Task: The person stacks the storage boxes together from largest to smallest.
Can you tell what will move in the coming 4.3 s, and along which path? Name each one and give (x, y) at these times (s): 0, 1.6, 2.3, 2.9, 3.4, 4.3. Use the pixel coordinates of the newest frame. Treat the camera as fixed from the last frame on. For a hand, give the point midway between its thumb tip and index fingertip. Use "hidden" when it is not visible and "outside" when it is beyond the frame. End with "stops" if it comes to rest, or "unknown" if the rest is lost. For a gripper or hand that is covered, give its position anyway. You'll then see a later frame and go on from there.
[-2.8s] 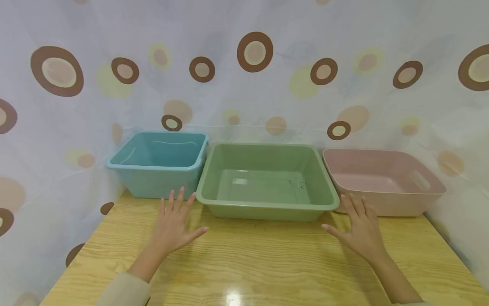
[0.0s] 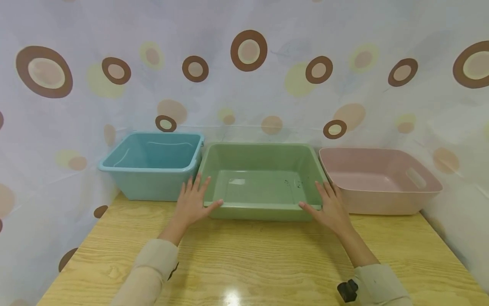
large green plastic tub: (261, 181) (261, 184) (261, 186) (261, 188) (261, 189) (262, 193)

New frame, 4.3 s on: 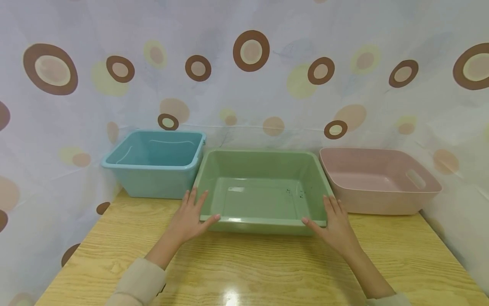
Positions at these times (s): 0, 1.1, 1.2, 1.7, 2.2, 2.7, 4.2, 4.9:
left hand: (220, 201) (217, 199) (215, 197) (213, 188) (216, 185) (217, 186) unknown
right hand: (317, 205) (320, 201) (321, 199) (323, 192) (319, 189) (319, 189) (322, 192) (322, 194)

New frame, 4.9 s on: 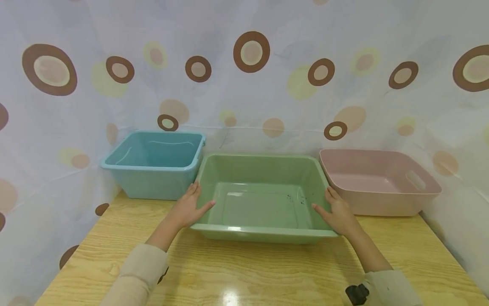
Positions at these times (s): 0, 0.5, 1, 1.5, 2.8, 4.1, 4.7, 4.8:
large green plastic tub: (263, 198) (263, 199) (263, 200) (263, 202) (263, 206) stops

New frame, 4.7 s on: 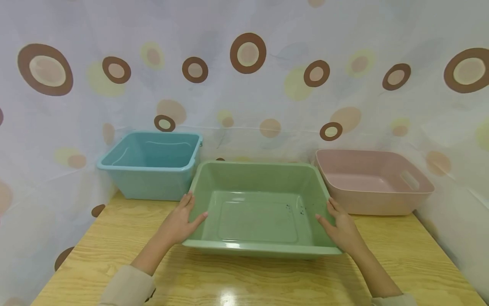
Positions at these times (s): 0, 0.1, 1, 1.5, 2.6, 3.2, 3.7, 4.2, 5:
left hand: (208, 203) (207, 203) (216, 207) (237, 207) (283, 204) (309, 199) (323, 191) (334, 188) (344, 196)
right hand: (325, 205) (327, 204) (345, 210) (358, 214) (392, 213) (402, 207) (405, 199) (398, 193) (390, 191)

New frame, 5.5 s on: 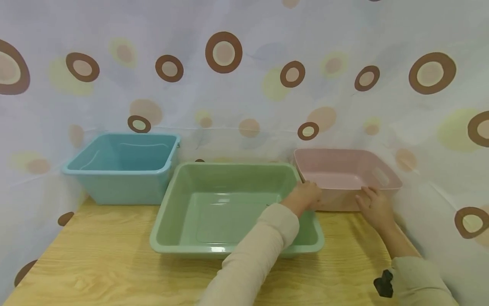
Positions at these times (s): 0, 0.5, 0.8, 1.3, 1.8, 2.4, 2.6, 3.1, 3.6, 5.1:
pink storage box: (345, 179) (345, 180) (346, 180) (346, 180) (347, 181) (347, 183) (348, 184) (348, 186) (350, 188) (356, 197)
left hand: (323, 197) (323, 199) (324, 201) (324, 201) (324, 203) (325, 206) (326, 208) (324, 214) (325, 216) (330, 228)
right hand: (361, 190) (360, 191) (361, 191) (361, 192) (362, 194) (363, 195) (364, 196) (365, 199) (366, 201) (375, 212)

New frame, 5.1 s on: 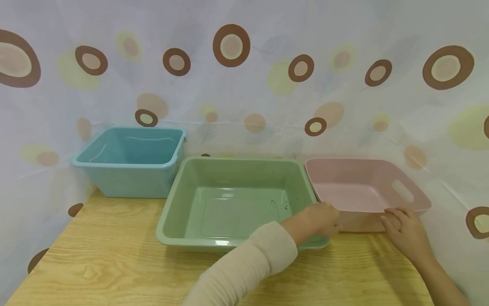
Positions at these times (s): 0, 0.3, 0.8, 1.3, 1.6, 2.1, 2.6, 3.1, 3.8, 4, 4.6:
pink storage box: (364, 195) (365, 196) (367, 199) (369, 201) (370, 202) (371, 204) (371, 204) (372, 204) (374, 203) (376, 204) (384, 201)
left hand: (336, 226) (338, 228) (342, 232) (343, 233) (344, 235) (347, 231) (347, 227) (346, 229) (343, 225) (342, 224) (348, 218)
right hand: (383, 211) (384, 213) (388, 216) (391, 220) (392, 220) (394, 220) (400, 218) (405, 221) (408, 222) (410, 224) (426, 225)

